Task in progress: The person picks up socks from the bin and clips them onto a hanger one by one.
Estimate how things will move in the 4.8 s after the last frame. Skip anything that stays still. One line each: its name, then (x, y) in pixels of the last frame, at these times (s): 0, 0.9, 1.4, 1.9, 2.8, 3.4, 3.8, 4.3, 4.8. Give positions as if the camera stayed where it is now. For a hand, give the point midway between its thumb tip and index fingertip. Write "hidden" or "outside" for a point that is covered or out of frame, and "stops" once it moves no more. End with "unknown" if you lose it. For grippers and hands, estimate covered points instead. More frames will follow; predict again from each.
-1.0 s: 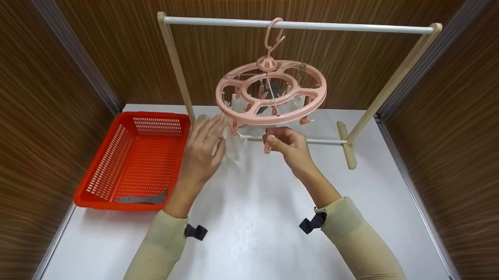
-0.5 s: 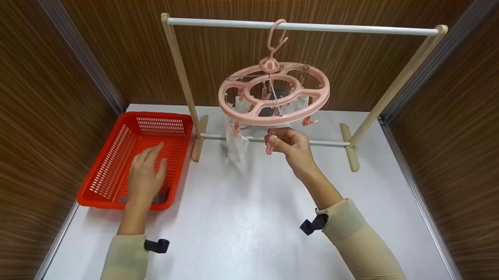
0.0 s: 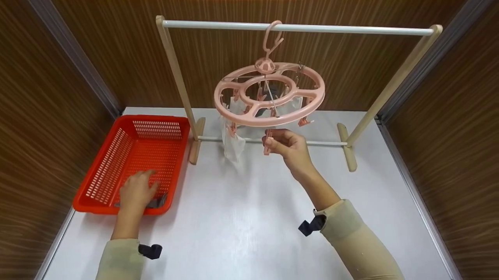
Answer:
dark gray sock: (152, 203) (155, 203) (156, 180) (158, 181) (171, 164) (196, 160) (214, 176) (237, 169) (249, 161)
left hand: (162, 175) (169, 198) (160, 174) (165, 164) (176, 148) (200, 152) (219, 156) (239, 152) (254, 148)

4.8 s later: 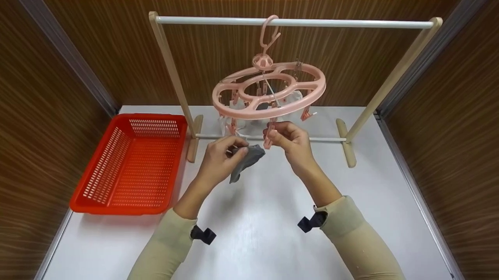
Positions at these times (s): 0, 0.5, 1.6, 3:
dark gray sock: (247, 160) (253, 162) (255, 158) (257, 157)
left hand: (252, 146) (258, 145) (264, 143) (268, 141)

